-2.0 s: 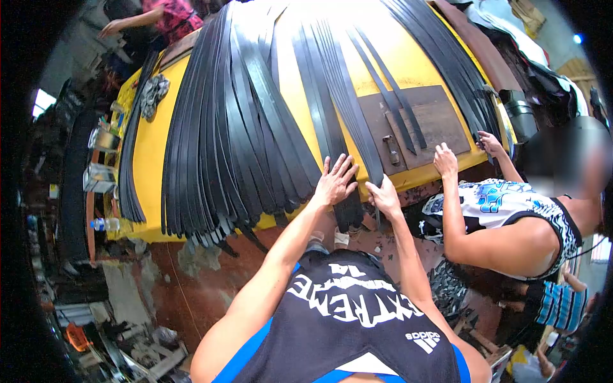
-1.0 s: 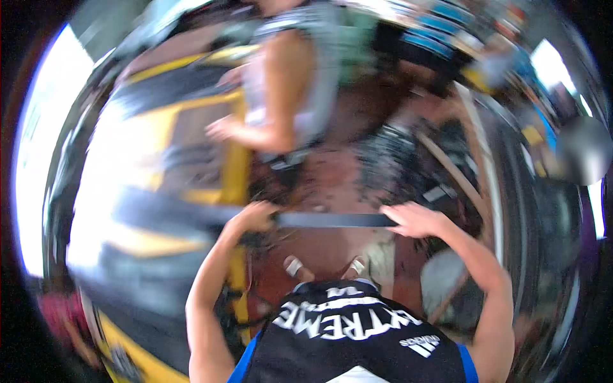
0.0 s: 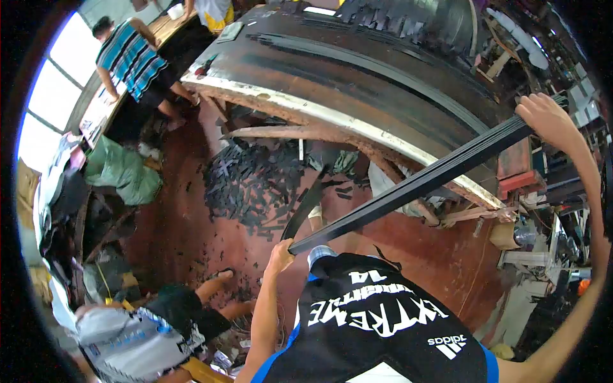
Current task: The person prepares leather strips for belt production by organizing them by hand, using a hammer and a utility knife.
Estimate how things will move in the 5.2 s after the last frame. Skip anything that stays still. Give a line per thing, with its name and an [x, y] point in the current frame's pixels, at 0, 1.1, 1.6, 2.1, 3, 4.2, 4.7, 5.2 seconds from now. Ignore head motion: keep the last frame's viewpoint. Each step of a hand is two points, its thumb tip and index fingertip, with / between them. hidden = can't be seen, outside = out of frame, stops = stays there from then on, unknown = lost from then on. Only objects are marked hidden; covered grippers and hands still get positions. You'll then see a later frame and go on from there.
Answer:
bundle of black leather strips: [369, 211] [366, 66] [364, 77] [355, 79] [440, 119] [445, 119] [444, 118] [440, 120]
left hand: [291, 253]/[292, 245] [214, 61]/[221, 47] [273, 55]/[279, 46] [289, 61]/[290, 48] [377, 91]/[381, 78] [410, 105]/[414, 95] [410, 104]/[414, 95] unknown
right hand: [531, 120]/[527, 113] [492, 141]/[489, 126] [488, 157]/[486, 147] [483, 155]/[485, 144] [480, 153]/[498, 154] [481, 152]/[495, 148] stops

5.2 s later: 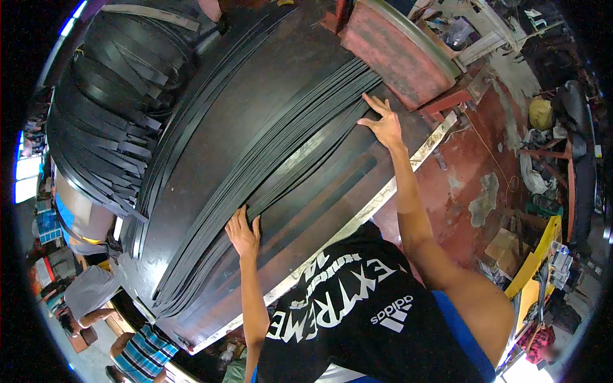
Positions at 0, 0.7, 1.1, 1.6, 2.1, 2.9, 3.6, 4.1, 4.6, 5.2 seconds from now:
bundle of black leather strips: [289, 180] [289, 179] [287, 175] [290, 160] [266, 178] [203, 250] [191, 262] [213, 249] hidden hidden
right hand: [358, 124]/[365, 94] [356, 125]/[363, 94] [350, 133]/[363, 104] [357, 119]/[385, 95] [338, 129]/[369, 99] [259, 204]/[247, 176] [252, 201]/[237, 182] [264, 252]/[257, 226] [418, 309]/[416, 307] [426, 364]/[424, 361]

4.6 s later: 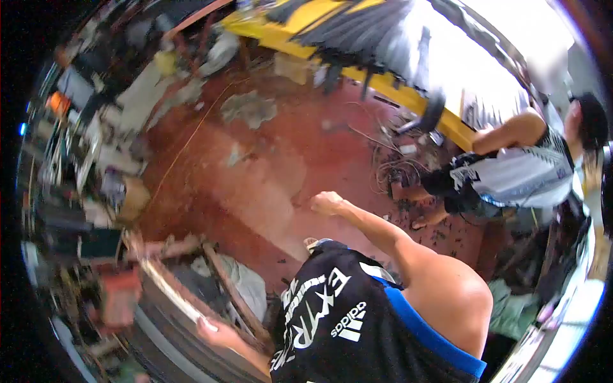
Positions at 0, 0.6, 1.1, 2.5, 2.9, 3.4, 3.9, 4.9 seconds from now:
bundle of black leather strips: [433, 72] [433, 72] [433, 72] [451, 79] [440, 81] [443, 74] [450, 68] [411, 247]
left hand: [205, 319]/[199, 318] [338, 135]/[337, 131] [427, 111]/[422, 106] [444, 78]/[438, 80] [429, 101]/[421, 101] [430, 103]/[419, 102] [427, 99]/[441, 87] [384, 233]/[397, 241]
right hand: [312, 209]/[316, 208] [421, 135]/[418, 138] [440, 107]/[442, 115] [436, 106]/[429, 111] [429, 100]/[424, 100] [431, 86]/[428, 102] [435, 104]/[442, 110] [347, 326]/[356, 350]

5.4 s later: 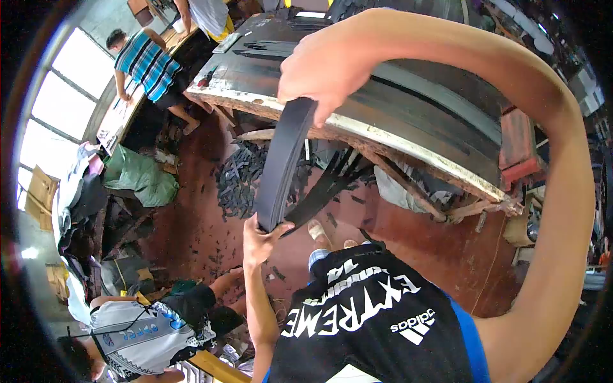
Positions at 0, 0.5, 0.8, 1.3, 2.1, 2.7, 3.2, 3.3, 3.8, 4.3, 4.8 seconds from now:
bundle of black leather strips: [269, 211] [286, 101] [310, 109] [315, 88] [331, 73] [329, 75] [328, 72] [328, 73] [325, 76] [328, 78] [366, 81]
left hand: [291, 224]/[281, 215] [313, 134]/[309, 124] [308, 166]/[307, 157] [221, 140]/[223, 131] [244, 63]/[247, 56] [251, 68]/[252, 59] [254, 66]/[257, 57] [254, 66]/[256, 58] [257, 63]/[258, 56] [251, 70]/[254, 63] [302, 73]/[304, 62]
right hand: [323, 128]/[314, 97] outside outside [483, 75]/[470, 55] [457, 130]/[457, 117] [447, 130]/[451, 119] [440, 121]/[444, 111] [443, 126]/[446, 115] [446, 131]/[449, 119] [449, 138]/[451, 125] [438, 123]/[445, 113]

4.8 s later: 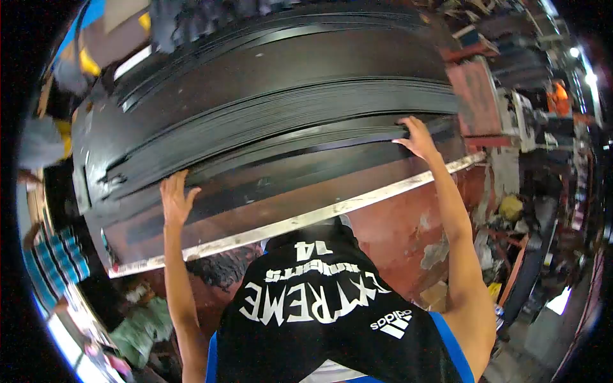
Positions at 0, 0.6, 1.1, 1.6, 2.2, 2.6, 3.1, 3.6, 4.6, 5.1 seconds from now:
bundle of black leather strips: [287, 146] [366, 136] [381, 134] [380, 133] [378, 133] [385, 121] [381, 120] [338, 130] [219, 154] [269, 125]
left hand: [198, 189]/[185, 171] [300, 153]/[297, 133] [378, 141]/[379, 123] [384, 140]/[399, 126] [383, 140]/[400, 126] [402, 125]/[416, 114] [411, 123]/[423, 110] [298, 148]/[280, 129] [190, 175]/[151, 178] [185, 203]/[161, 192]
right hand: [397, 141]/[401, 122] [413, 139]/[417, 124] [431, 137]/[444, 119] [435, 135]/[449, 119] [433, 136]/[452, 126] [438, 129]/[458, 129] [430, 123]/[454, 118] [411, 122]/[443, 112] [346, 127]/[392, 108] [375, 162]/[384, 137]

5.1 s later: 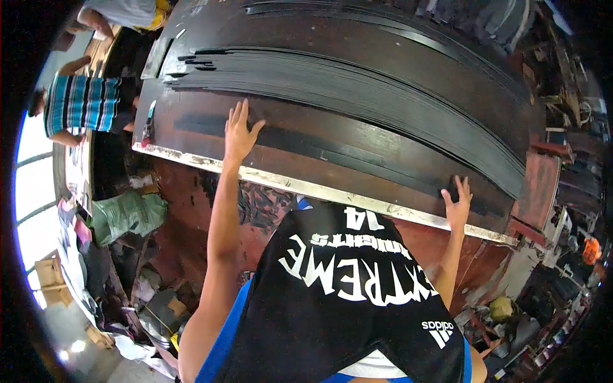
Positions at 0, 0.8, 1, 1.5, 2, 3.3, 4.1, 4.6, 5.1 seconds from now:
black template strip marked XL: [335, 148] [335, 148] [335, 148] [399, 138] [403, 138] [355, 104] [265, 79] [247, 77] [247, 77]
left hand: [263, 122]/[245, 99] [282, 124]/[277, 100] [276, 121]/[276, 100] [273, 111]/[270, 104] [243, 109]/[237, 102] [259, 89]/[258, 80] [191, 129]/[192, 123] stops
right hand: [443, 191]/[461, 175] [455, 183]/[468, 169] [455, 185]/[470, 171] [471, 186]/[476, 176] [482, 184]/[487, 184] [484, 152]/[488, 149] [230, 83]/[234, 71] [224, 72]/[230, 60] [224, 76]/[229, 64]

